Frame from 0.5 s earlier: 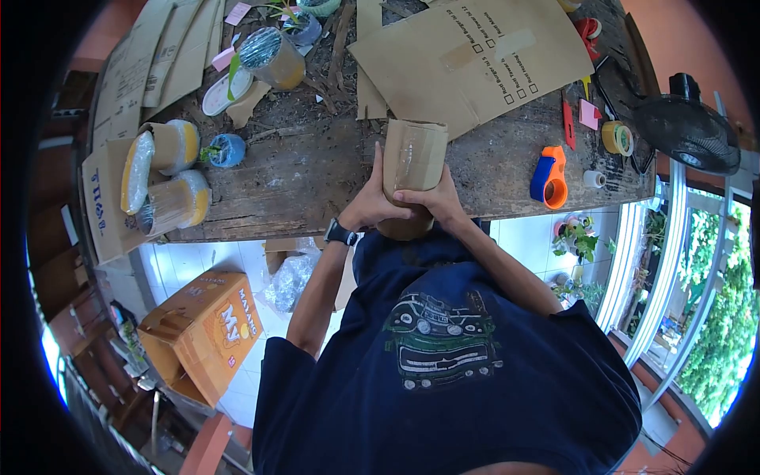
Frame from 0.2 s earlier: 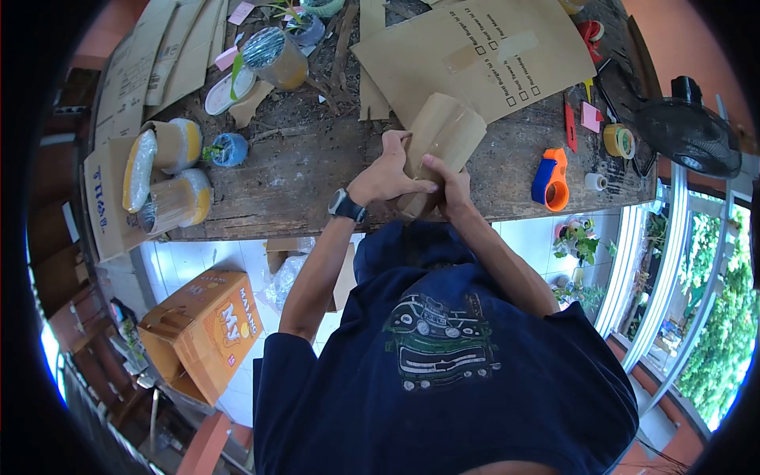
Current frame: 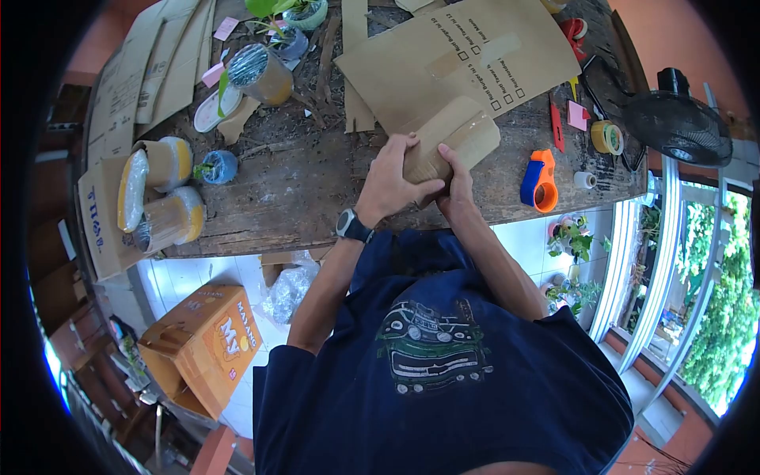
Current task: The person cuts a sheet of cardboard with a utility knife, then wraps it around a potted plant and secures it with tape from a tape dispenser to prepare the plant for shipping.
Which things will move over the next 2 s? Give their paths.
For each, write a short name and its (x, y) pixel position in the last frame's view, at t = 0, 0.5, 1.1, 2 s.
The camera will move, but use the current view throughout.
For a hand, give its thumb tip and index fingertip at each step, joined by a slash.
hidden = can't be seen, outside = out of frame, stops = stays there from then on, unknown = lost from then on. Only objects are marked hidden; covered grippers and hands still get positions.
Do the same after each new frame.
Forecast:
cardboard-wrapped cylindrical package: (449, 146) (452, 148) (458, 151) (462, 166)
orange and blue tape dispenser: (539, 182) (539, 182) (539, 174) (484, 206)
left hand: (442, 188)/(412, 135) (435, 178)/(422, 134) (445, 180)/(436, 146) (449, 208)/(436, 169)
right hand: (440, 150)/(442, 145) (440, 143)/(458, 145) (517, 185)/(543, 190) (505, 208)/(494, 227)

